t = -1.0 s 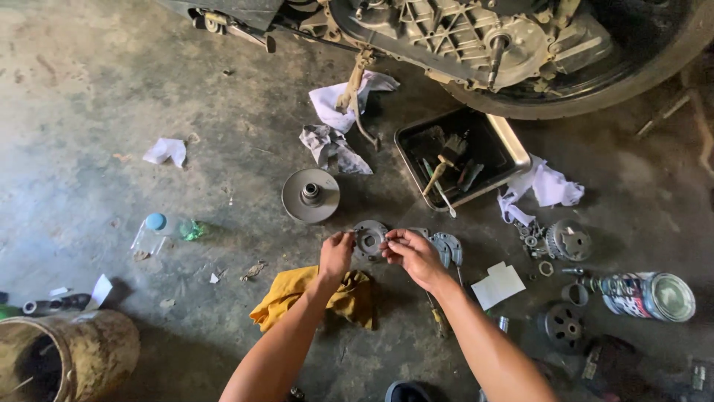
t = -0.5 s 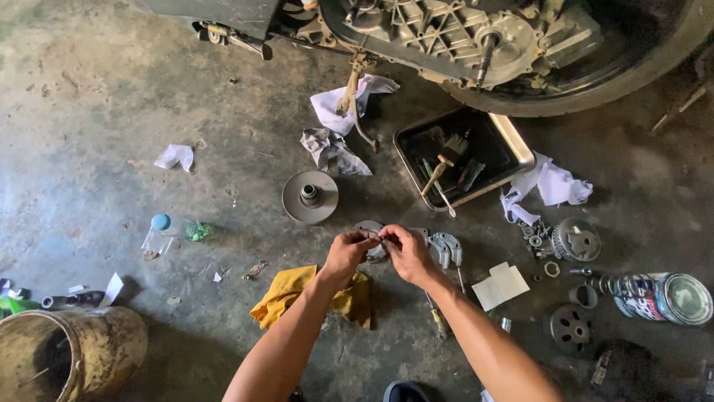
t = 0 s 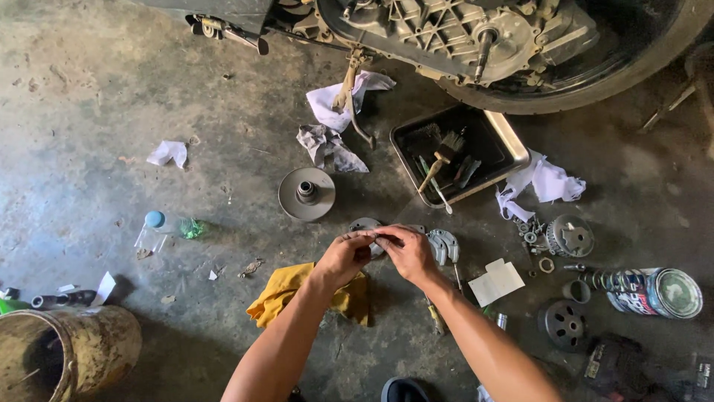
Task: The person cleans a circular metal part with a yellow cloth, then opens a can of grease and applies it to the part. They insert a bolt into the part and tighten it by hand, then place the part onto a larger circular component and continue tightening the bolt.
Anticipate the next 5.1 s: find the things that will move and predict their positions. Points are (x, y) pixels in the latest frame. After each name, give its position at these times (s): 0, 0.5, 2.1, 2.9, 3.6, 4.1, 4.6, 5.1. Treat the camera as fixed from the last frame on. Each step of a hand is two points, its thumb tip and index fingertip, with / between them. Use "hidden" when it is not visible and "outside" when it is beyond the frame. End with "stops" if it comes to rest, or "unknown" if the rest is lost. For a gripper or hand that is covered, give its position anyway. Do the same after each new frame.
left hand: (374, 235)/(375, 236) (352, 254)/(350, 252) (358, 247)/(354, 245) (359, 247)/(354, 247) (356, 241)/(354, 241) (349, 249)/(362, 261) (370, 259)/(377, 279) (363, 256)/(352, 251)
right hand: (377, 241)/(374, 233) (384, 256)/(380, 252) (382, 255)/(381, 258) (379, 252)/(373, 251) (380, 256)/(373, 251) (376, 263)/(372, 258) (380, 270)/(378, 263) (383, 263)/(384, 257)

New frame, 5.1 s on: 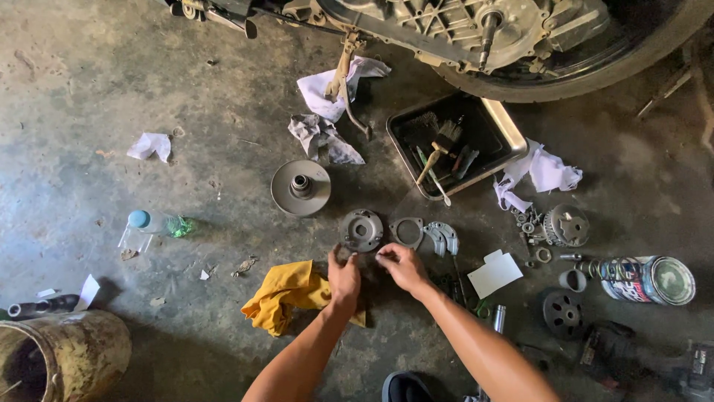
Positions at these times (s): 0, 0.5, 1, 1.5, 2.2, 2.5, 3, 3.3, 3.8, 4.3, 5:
left hand: (357, 252)/(345, 247) (356, 250)/(345, 237) (353, 241)/(345, 226) (354, 241)/(349, 228) (354, 243)/(347, 232) (353, 242)/(347, 229) (336, 238)/(342, 238) (331, 231)/(353, 231) (343, 237)/(353, 240) (361, 262)/(369, 244) (360, 252)/(366, 244)
right hand: (378, 258)/(379, 253) (391, 238)/(389, 232) (383, 236)/(380, 229) (375, 245)/(372, 244) (373, 246)/(373, 244) (373, 248)/(373, 246) (368, 259)/(362, 250) (361, 267)/(357, 253) (368, 258)/(369, 247) (379, 242)/(377, 229) (382, 249)/(377, 244)

